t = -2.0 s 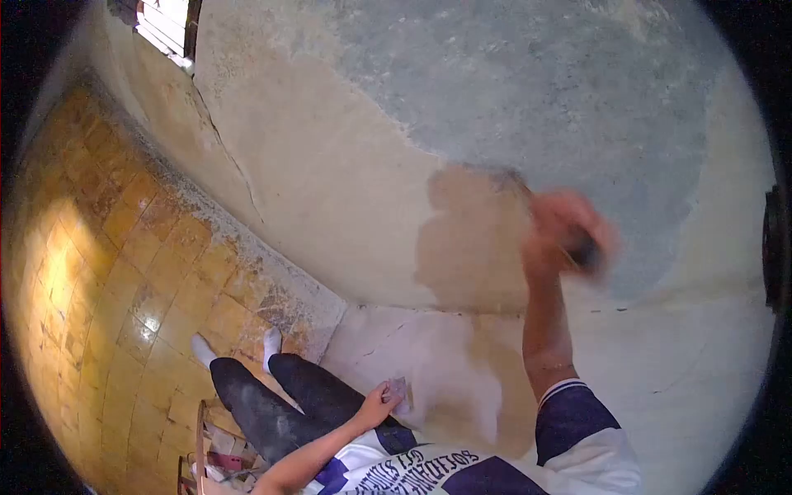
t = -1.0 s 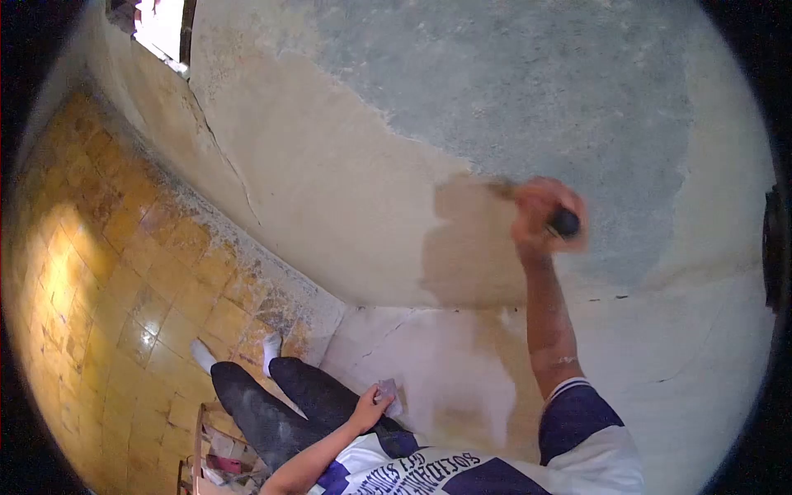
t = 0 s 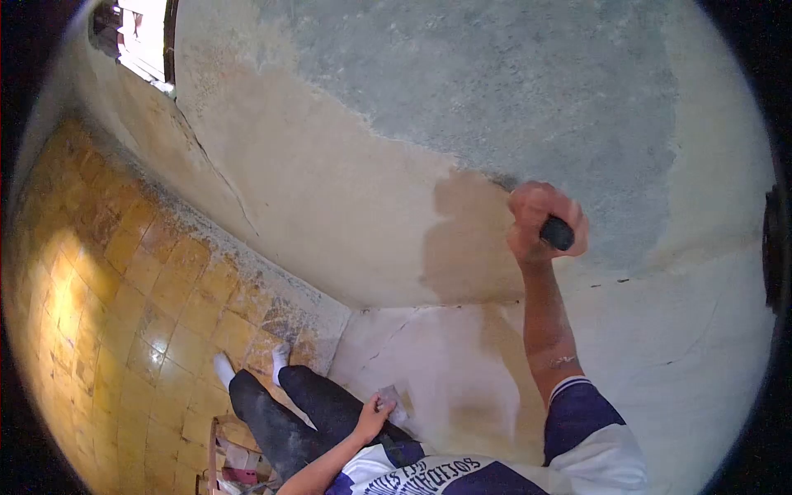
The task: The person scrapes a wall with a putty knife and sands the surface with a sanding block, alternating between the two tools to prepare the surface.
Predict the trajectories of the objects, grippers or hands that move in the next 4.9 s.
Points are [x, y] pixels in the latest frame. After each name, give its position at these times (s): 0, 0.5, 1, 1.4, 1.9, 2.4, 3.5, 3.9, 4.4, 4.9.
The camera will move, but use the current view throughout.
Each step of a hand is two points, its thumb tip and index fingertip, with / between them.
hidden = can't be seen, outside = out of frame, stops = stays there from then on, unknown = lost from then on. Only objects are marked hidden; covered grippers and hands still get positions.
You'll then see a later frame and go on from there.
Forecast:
putty knife with black and yellow handle: [556, 231] [582, 274] [603, 278] [579, 252] [549, 234] [572, 260] [568, 273] [564, 261] [557, 271] [577, 297]
gray sanding block: [391, 402] [320, 404] [293, 404] [309, 383] [330, 370] [335, 368] [320, 368] stops
left hand: [394, 403]/[389, 400] [317, 404]/[314, 403] [287, 405]/[285, 398] [303, 380]/[302, 376] [326, 368]/[323, 363] [332, 366]/[330, 364] [315, 365]/[313, 362] stops
right hand: [534, 213]/[529, 211] [553, 218]/[556, 228] [581, 243]/[572, 249] [552, 246]/[551, 249] [552, 265]/[552, 272] [536, 284]/[541, 284] [551, 260]/[557, 257] [553, 246]/[558, 249] [535, 247]/[543, 254] [555, 250]/[557, 263]

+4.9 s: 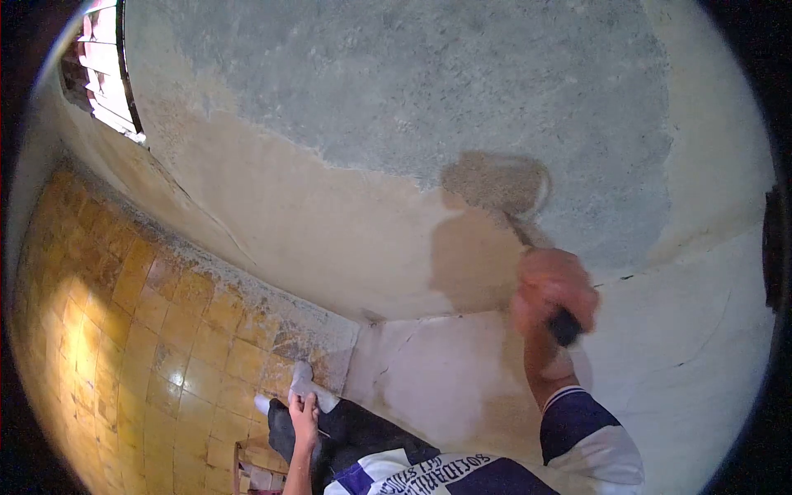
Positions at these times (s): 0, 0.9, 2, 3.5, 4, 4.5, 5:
putty knife with black and yellow handle: [562, 324] [539, 296] [511, 311] [350, 363] [344, 465] [691, 446] [551, 270]
gray sanding block: [316, 396] [312, 395] [302, 391] [193, 341] [180, 272] [233, 360] [225, 416]
left hand: [311, 396]/[309, 391] [307, 393]/[305, 390] [296, 390]/[295, 388] [186, 341]/[187, 330] [178, 265]/[185, 254] [227, 353]/[228, 348] [218, 420]/[217, 410]
right hand: [534, 273]/[538, 286] [503, 266]/[509, 266] [496, 302]/[497, 304] [330, 373]/[343, 357] [330, 452]/[333, 453] [713, 407]/[692, 407] [550, 249]/[534, 263]

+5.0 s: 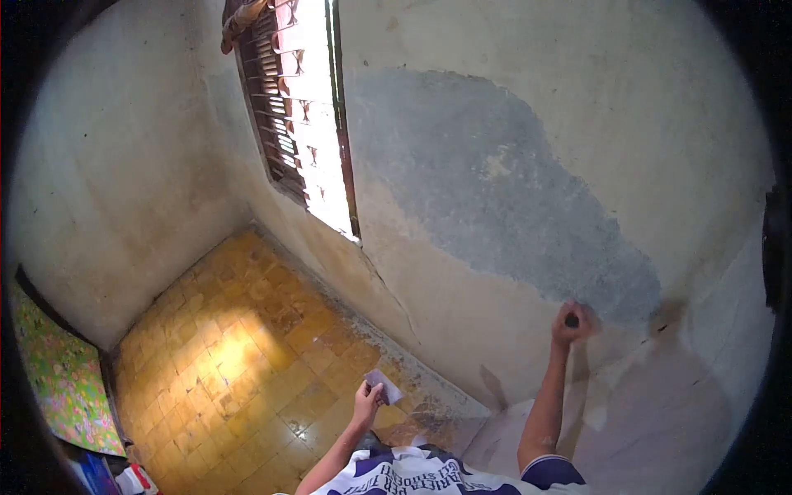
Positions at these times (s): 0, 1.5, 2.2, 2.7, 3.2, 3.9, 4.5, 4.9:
putty knife with black and yellow handle: [572, 319] [561, 389] [582, 333] [585, 343] [573, 336] [482, 403] [466, 410] [443, 471]
gray sanding block: [384, 386] [344, 420] [349, 421] [373, 421] [376, 415] [356, 413] [331, 411] [339, 410]
left hand: [379, 385]/[380, 382] [342, 419]/[341, 411] [347, 420]/[341, 412] [372, 420]/[368, 413] [373, 414]/[370, 410] [354, 413]/[351, 409] [331, 410]/[329, 405] [340, 410]/[337, 405]
right hand: [567, 306]/[563, 316] [581, 377]/[558, 389] [600, 334]/[585, 336] [589, 337]/[578, 338] [581, 340]/[570, 329] [478, 397]/[478, 405] [454, 403]/[458, 409] [436, 467]/[441, 469]

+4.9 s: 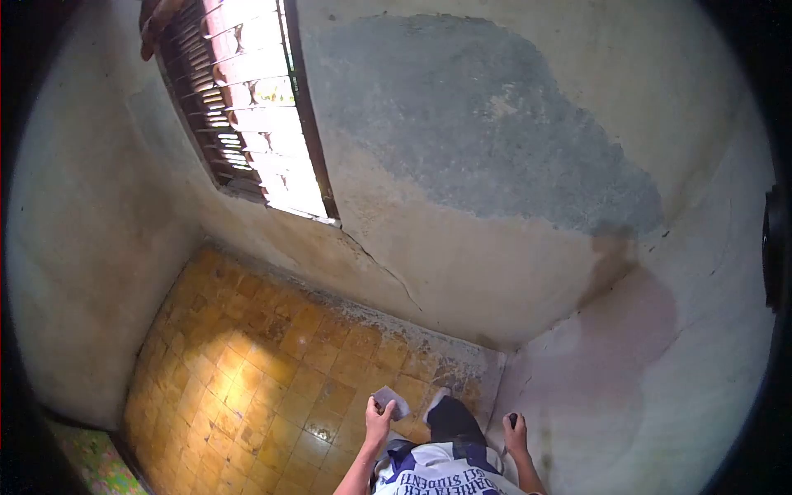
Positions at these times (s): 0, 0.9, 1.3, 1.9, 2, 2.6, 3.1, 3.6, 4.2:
putty knife with black and yellow handle: [512, 420] [555, 317] [595, 231] [598, 234] [591, 225] [604, 231] [632, 236] [627, 242] [604, 291]
gray sanding block: [392, 402] [442, 315] [429, 279] [409, 262] [411, 261] [419, 277] [429, 294] [437, 315] [445, 311]
left hand: [394, 402]/[387, 398] [441, 312]/[438, 305] [428, 278]/[429, 271] [409, 259]/[408, 262] [411, 257]/[411, 259] [420, 274]/[420, 275] [429, 295]/[428, 286] [437, 315]/[435, 307] [444, 310]/[443, 302]
right hand: [504, 418]/[509, 419] [570, 309]/[558, 322] [613, 241]/[596, 243] [621, 266]/[601, 259] [617, 258]/[598, 249] [629, 262]/[608, 255] [651, 273]/[634, 265] [645, 279]/[629, 267] [620, 288]/[603, 292]

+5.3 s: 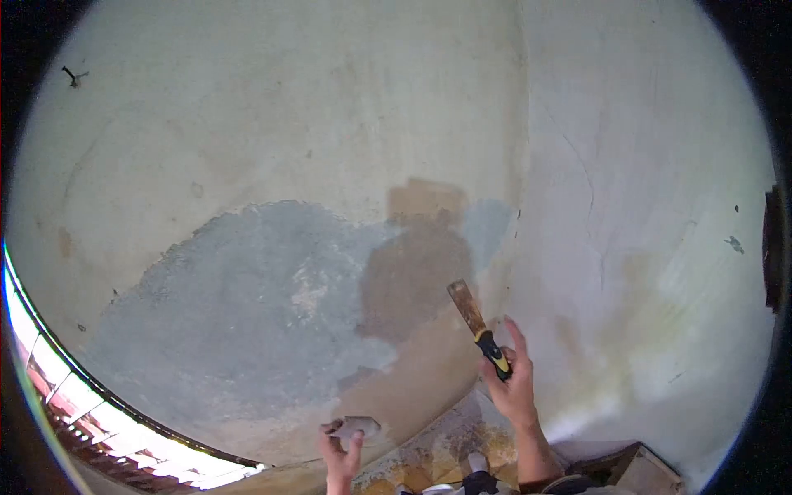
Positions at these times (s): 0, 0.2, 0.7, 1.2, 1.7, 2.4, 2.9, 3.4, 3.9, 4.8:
putty knife with black and yellow handle: [483, 337] [427, 267] [449, 253] [458, 290] [468, 341] [524, 390] [562, 222] [445, 416] [554, 245] [535, 238]
gray sanding block: [355, 428] [348, 439] [345, 446] [372, 410] [432, 339] [494, 414] [400, 461] [379, 475] [386, 455] [417, 453]
left hand: [358, 436]/[338, 425] [352, 447]/[331, 434] [345, 451]/[332, 439] [390, 402]/[374, 400] [448, 324]/[450, 331] [493, 390]/[498, 391] [405, 451]/[408, 452] [385, 465]/[384, 464] [388, 443]/[387, 442] [422, 444]/[423, 443]
right hand: [487, 359]/[503, 328] [442, 295]/[443, 270] [451, 270]/[456, 245] [464, 315]/[473, 291] [482, 365]/[484, 345] [513, 408]/[509, 397] [634, 224]/[611, 225] [440, 407]/[446, 417] [628, 291]/[591, 281] [546, 255]/[549, 260]

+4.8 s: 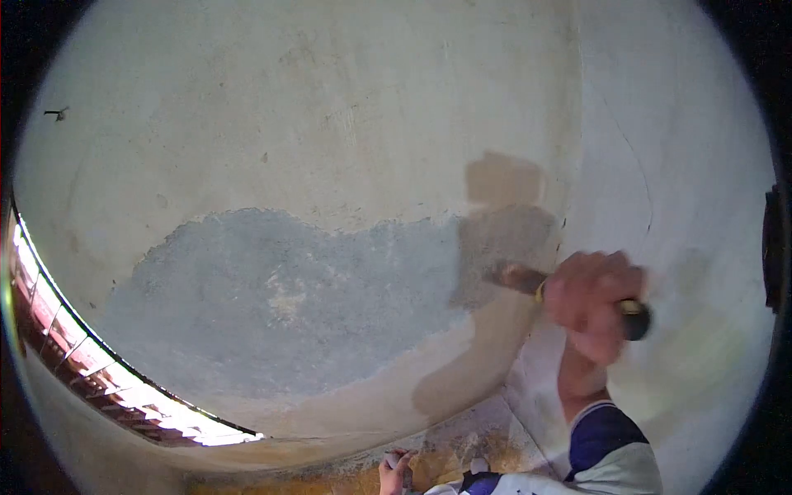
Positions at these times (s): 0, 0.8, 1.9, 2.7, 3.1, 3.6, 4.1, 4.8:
putty knife with black and yellow handle: [544, 290] [524, 343] [493, 295] [484, 308] [455, 435] [520, 423] [521, 397] [455, 289]
gray sanding block: [397, 463] [399, 471] [390, 470] [385, 472] [394, 457] [447, 244] [480, 442] [392, 467]
left hand: [405, 455]/[406, 454] [407, 462]/[406, 463] [400, 463]/[398, 460] [390, 462]/[384, 459] [389, 454]/[387, 448] [430, 267]/[442, 245] [475, 440]/[477, 432] [400, 467]/[397, 464]
right hand: [552, 319]/[557, 324] [485, 336]/[496, 346] [438, 274]/[454, 288] [437, 279]/[441, 297] [442, 438]/[449, 441] [503, 428]/[510, 431] [504, 401]/[510, 405] [433, 288]/[445, 296]

